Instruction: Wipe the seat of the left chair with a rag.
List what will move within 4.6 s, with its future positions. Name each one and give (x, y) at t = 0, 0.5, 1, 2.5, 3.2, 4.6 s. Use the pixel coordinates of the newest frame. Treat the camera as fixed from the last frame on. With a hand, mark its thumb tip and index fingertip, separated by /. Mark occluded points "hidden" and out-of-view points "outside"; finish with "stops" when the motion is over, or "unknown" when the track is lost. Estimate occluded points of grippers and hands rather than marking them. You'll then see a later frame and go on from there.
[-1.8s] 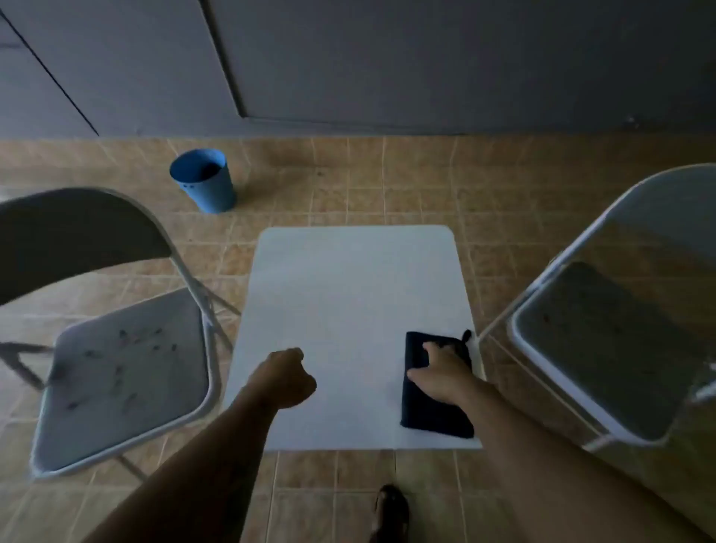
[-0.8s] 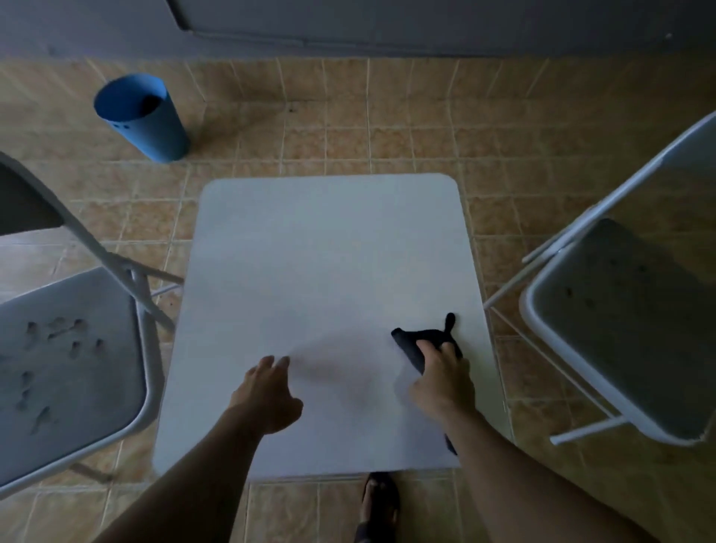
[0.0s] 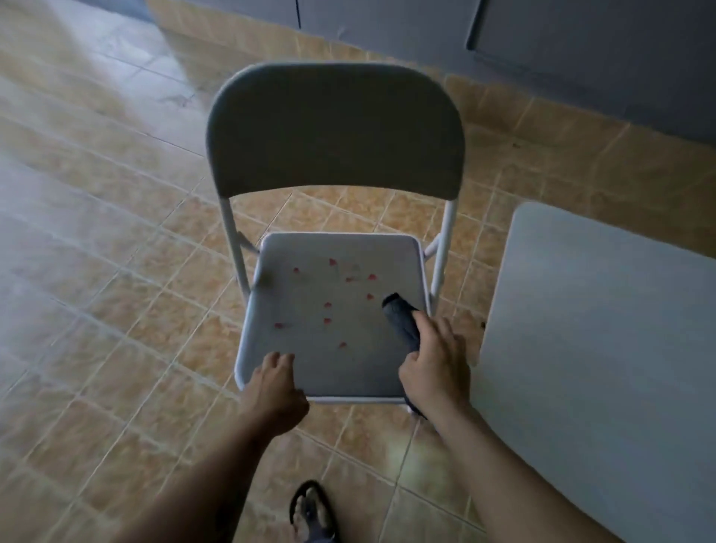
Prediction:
black rag: (405, 330) (343, 360) (405, 333) (387, 288) (372, 247) (361, 277)
left hand: (301, 395)/(290, 357) (288, 388)/(252, 344) (289, 382)/(251, 339) (292, 332)/(277, 306) stops
right hand: (417, 353)/(413, 310) (331, 389)/(320, 348) (399, 350)/(397, 318) (388, 304)/(377, 274) (375, 262)/(372, 233) (366, 298)/(356, 271)

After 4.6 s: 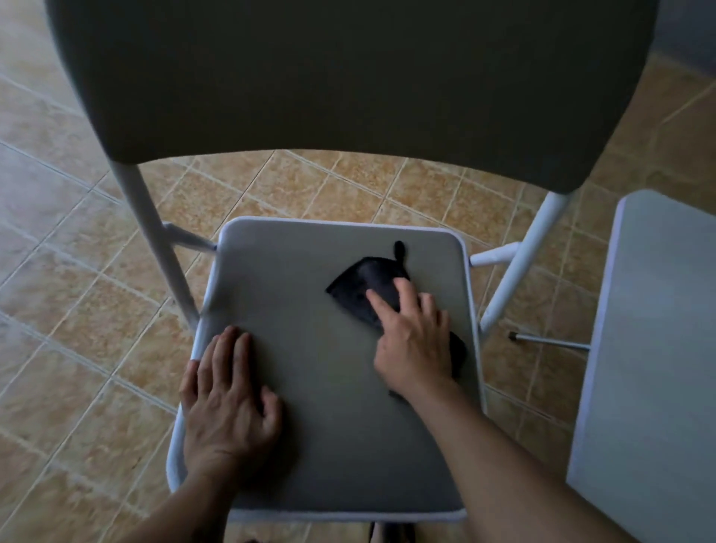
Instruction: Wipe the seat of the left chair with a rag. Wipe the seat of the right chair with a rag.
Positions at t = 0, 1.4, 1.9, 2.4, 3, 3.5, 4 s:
black rag: (383, 300) (313, 442) (438, 517) outside hidden hidden outside
left hand: (270, 393)/(243, 339) (213, 430)/(203, 375) (192, 455)/(203, 408) outside unknown
right hand: (389, 337)/(374, 290) (309, 484)/(305, 419) outside/(443, 484) unknown

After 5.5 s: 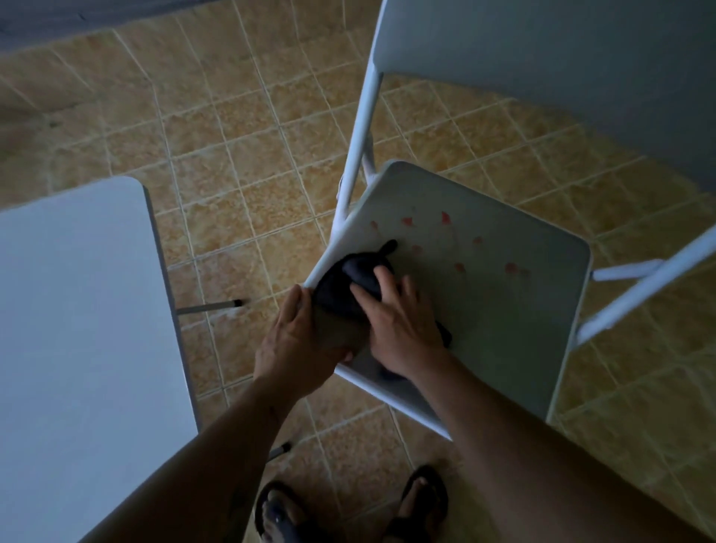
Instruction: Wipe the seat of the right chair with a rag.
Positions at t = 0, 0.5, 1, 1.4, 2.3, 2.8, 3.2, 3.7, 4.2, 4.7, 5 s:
black rag: (364, 291) (374, 285) (455, 285) (536, 263) (428, 215) (471, 196) (384, 231) (506, 243) (534, 293) (432, 321) (514, 340)
left hand: (356, 354)/(304, 284) (356, 355)/(303, 288) (375, 303)/(340, 265) (379, 303)/(344, 263) (378, 304)/(340, 258) (378, 305)/(341, 259) (376, 306)/(338, 264) (378, 303)/(341, 260) (380, 301)/(344, 258) (374, 301)/(345, 261) (372, 326)/(349, 285)
right hand: (368, 325)/(358, 280) (384, 314)/(369, 270) (442, 328)/(440, 285) (534, 295)/(533, 258) (429, 247)/(419, 214) (475, 225)/(470, 189) (392, 269)/(376, 233) (491, 271)/(496, 245) (535, 321)/(535, 290) (432, 361)/(432, 319) (512, 373)/(515, 335)

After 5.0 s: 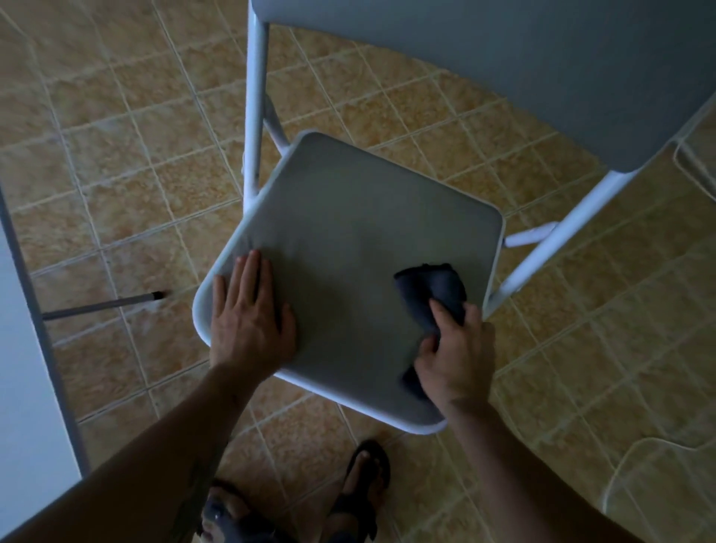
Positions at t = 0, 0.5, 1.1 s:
black rag: (432, 308) (389, 296) (414, 335)
left hand: (287, 306)/(260, 263) (298, 313)/(263, 265) (244, 351)/(253, 315)
right hand: (430, 341)/(434, 303) (391, 339)/(385, 299) (411, 347)/(411, 312)

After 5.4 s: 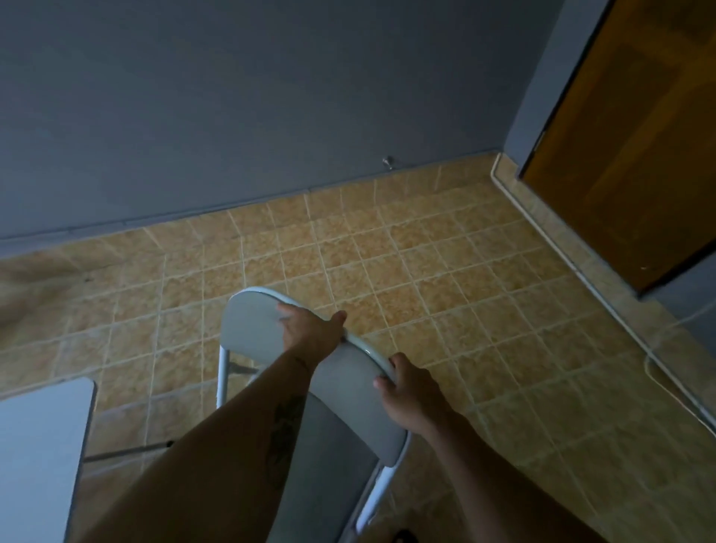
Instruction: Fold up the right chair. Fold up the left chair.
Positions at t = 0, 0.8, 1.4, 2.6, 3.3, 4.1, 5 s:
grey folding chair: (319, 431) (280, 461) (266, 464) (191, 461) (153, 486) (82, 528) (82, 528)
left hand: (343, 310)/(275, 303) (313, 393)/(292, 356) (359, 517)/(303, 452) outside/(181, 500) outside unknown
right hand: (377, 374)/(387, 369) (368, 421)/(350, 424) (308, 415)/(317, 388) (183, 446)/(200, 414) (102, 508)/(122, 468) unknown

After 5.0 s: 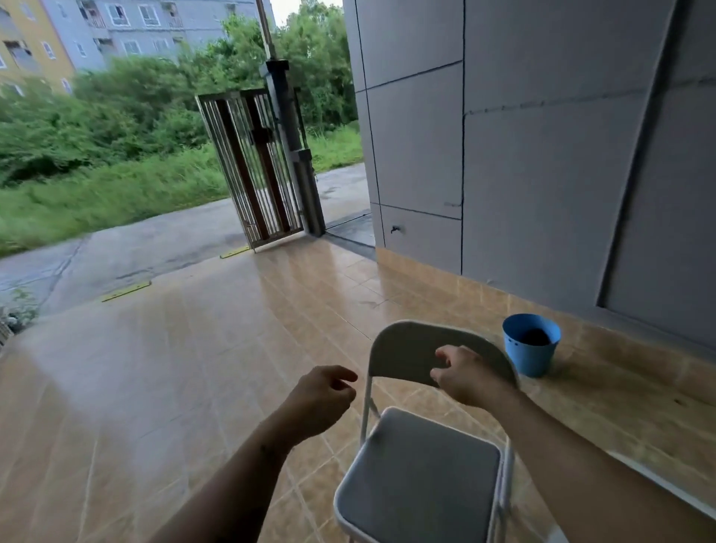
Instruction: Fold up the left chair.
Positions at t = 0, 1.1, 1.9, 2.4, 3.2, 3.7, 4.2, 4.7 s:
grey folding chair: (431, 453) (439, 448) (436, 440) (468, 446) (477, 468) (496, 469) (511, 475) (513, 481)
left hand: (352, 389)/(357, 376) (391, 323)/(400, 312) (375, 332)/(381, 327) (403, 302)/(411, 301) (416, 342)/(422, 332) (435, 351)/(443, 340) (458, 355)/(465, 341) (458, 352)/(471, 340)
right hand: (433, 368)/(437, 348) (433, 318)/(443, 333) (408, 310)/(438, 318) (373, 332)/(411, 334) (369, 364)/(409, 361) (390, 372)/(427, 367) (408, 373)/(446, 371) (408, 377)/(446, 376)

